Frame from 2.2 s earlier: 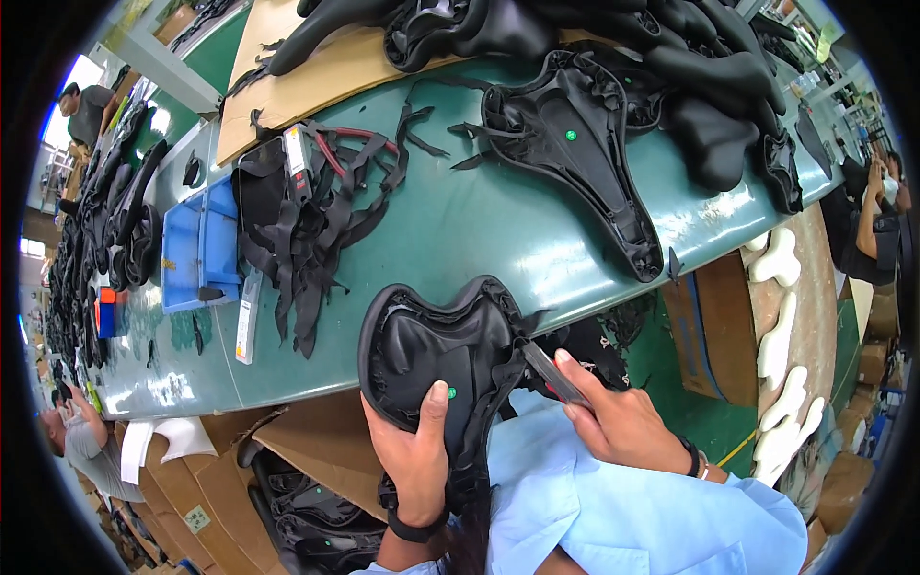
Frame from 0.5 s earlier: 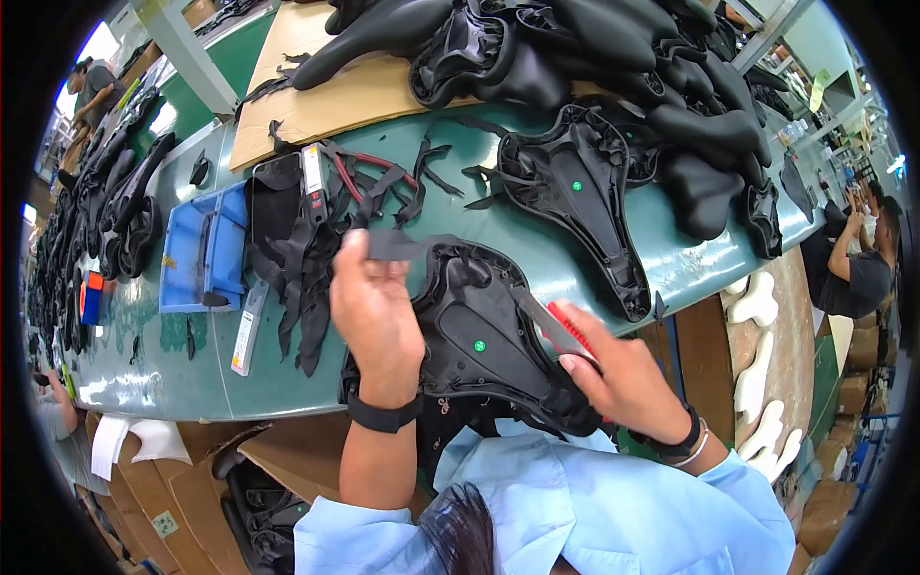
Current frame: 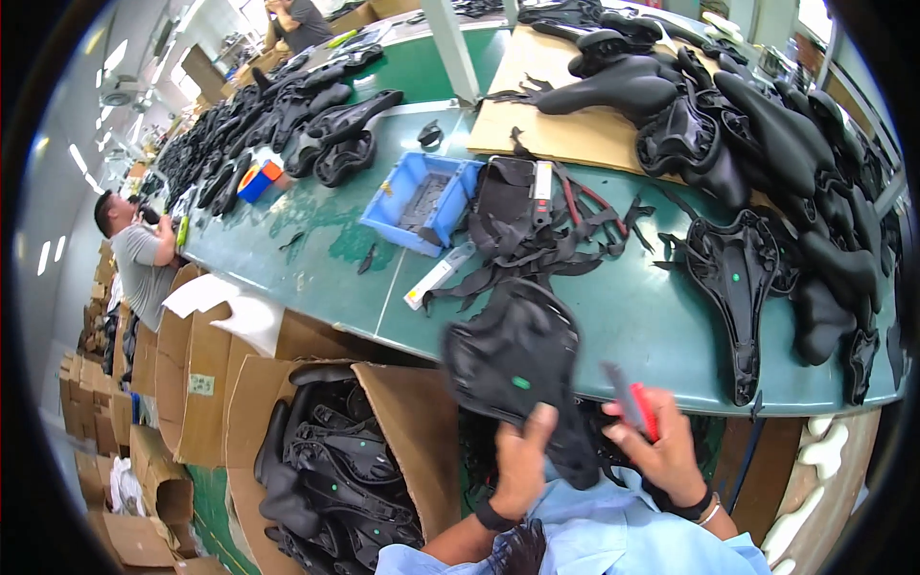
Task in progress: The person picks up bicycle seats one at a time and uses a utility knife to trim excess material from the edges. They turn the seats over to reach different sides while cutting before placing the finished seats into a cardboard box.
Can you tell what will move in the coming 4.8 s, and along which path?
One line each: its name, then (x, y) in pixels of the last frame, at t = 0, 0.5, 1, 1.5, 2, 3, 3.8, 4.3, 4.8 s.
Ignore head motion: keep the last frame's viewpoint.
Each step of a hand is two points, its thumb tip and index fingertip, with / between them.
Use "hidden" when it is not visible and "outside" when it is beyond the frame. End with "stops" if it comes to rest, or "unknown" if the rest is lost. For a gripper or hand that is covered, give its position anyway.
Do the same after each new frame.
black bicycle seat: (520, 371) (307, 473) hidden hidden hidden hidden hidden hidden hidden
black bicycle seat: (736, 283) (740, 285) (642, 342) (646, 336) (644, 332) (670, 337) (601, 350) (611, 345) (605, 364)
red utility knife: (637, 407) (767, 344) (711, 399) (706, 437) (712, 433) (669, 422) (680, 455) (700, 398) (670, 354)
small black scrap: hidden hidden hidden hidden hidden (710, 285) (667, 271) stops
left hand: (537, 412)/(538, 395) (471, 375)/(469, 377) (619, 348)/(619, 316) (641, 382)/(640, 376) (644, 379)/(642, 374) (701, 281)/(694, 281) (609, 307)/(595, 292) (625, 316)/(619, 299) (612, 345)/(590, 315)
right hand: (621, 430)/(638, 394) (756, 357)/(772, 331) (687, 412)/(704, 384) (698, 452)/(695, 412) (724, 456)/(692, 414) (665, 427)/(682, 393) (680, 467)/(675, 434) (696, 423)/(686, 371) (663, 380)/(691, 327)

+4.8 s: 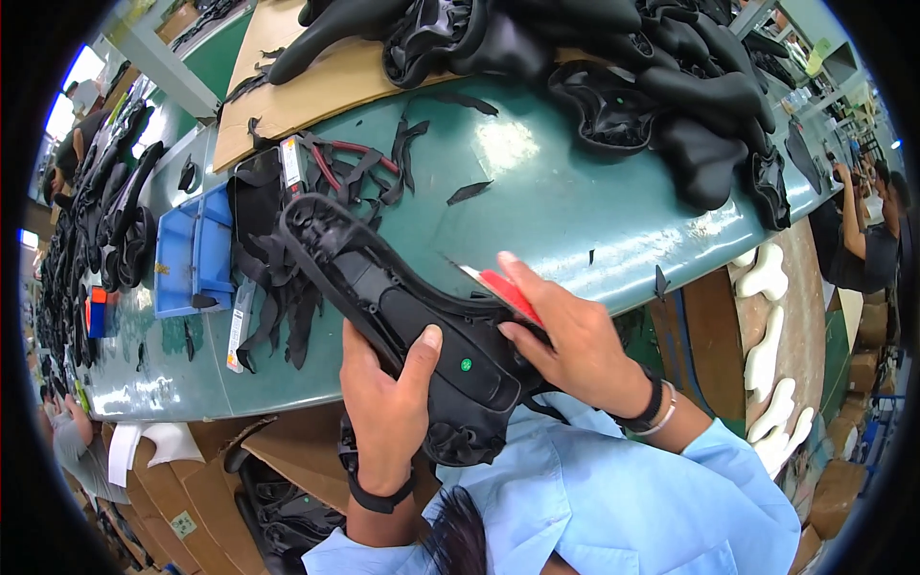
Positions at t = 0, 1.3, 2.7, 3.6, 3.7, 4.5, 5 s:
black bicycle seat: (438, 342) (441, 340) (408, 369) (462, 408) (471, 410) (430, 383) (392, 322)
red utility knife: (510, 298) (578, 366) (567, 348) (548, 402) (546, 403) (651, 186) (540, 389)
black trim strip: hidden (420, 313) (415, 225) (415, 225) (415, 225) (415, 225) hidden
black trim strip: hidden hidden hidden hidden hidden (594, 255) (469, 196)
left hand: (427, 326)/(390, 297) (373, 259)/(370, 305) (399, 368)/(373, 332) (460, 419)/(413, 385) (473, 426)/(422, 391) (413, 379)/(376, 302) (496, 317)/(504, 302)
right hand: (519, 327)/(522, 256) (588, 389)/(558, 332) (575, 365)/(569, 316) (549, 433)/(558, 370) (552, 441)/(561, 378) (645, 219)/(664, 177) (549, 433)/(544, 332)

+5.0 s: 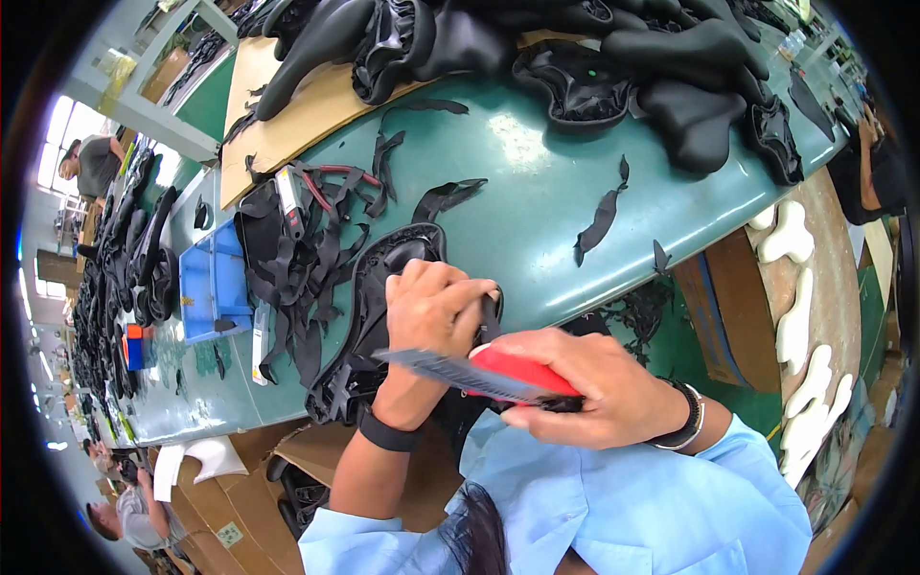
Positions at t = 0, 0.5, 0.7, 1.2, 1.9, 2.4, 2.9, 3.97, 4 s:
black bicycle seat: (381, 323) (391, 313) (391, 307) (408, 289) (395, 311) (399, 308) (404, 300) (408, 309) (408, 309)
red utility knife: (503, 377) (550, 322) (536, 281) (501, 247) (534, 325) (538, 326) (524, 316) (530, 312) (530, 312)
left hand: (482, 309)/(486, 293) (468, 303)/(470, 295) (470, 305)/(474, 299) (328, 291)/(373, 299) (483, 315)/(481, 307) (469, 317)/(457, 312) (444, 327)/(426, 320) (327, 318)/(333, 305) (344, 310)/(348, 301)
right hand: (519, 421)/(501, 320) (580, 323)/(540, 300) (566, 274)/(523, 270) (532, 232)/(486, 224) (553, 354)/(535, 291) (557, 351)/(538, 293) (554, 343)/(517, 290) (574, 338)/(515, 291) (574, 338)/(517, 292)

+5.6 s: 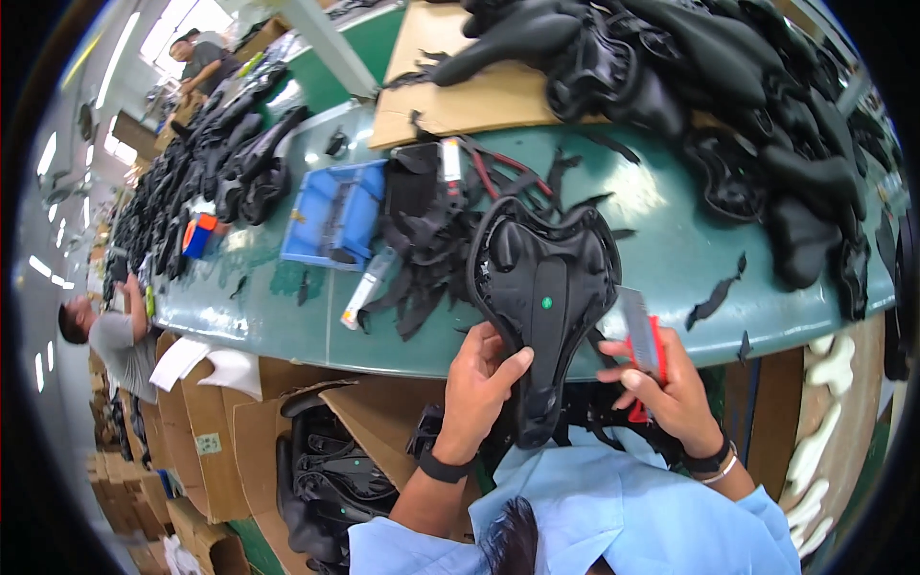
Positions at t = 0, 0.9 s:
black bicycle seat: (545, 302) (332, 482)
red utility knife: (644, 349) (708, 318)
pile of black trimmings: (428, 252) (581, 307)
left hand: (525, 351)/(515, 328) (616, 361)/(616, 342)
right hand: (629, 370)/(629, 330) (694, 319)/(697, 300)

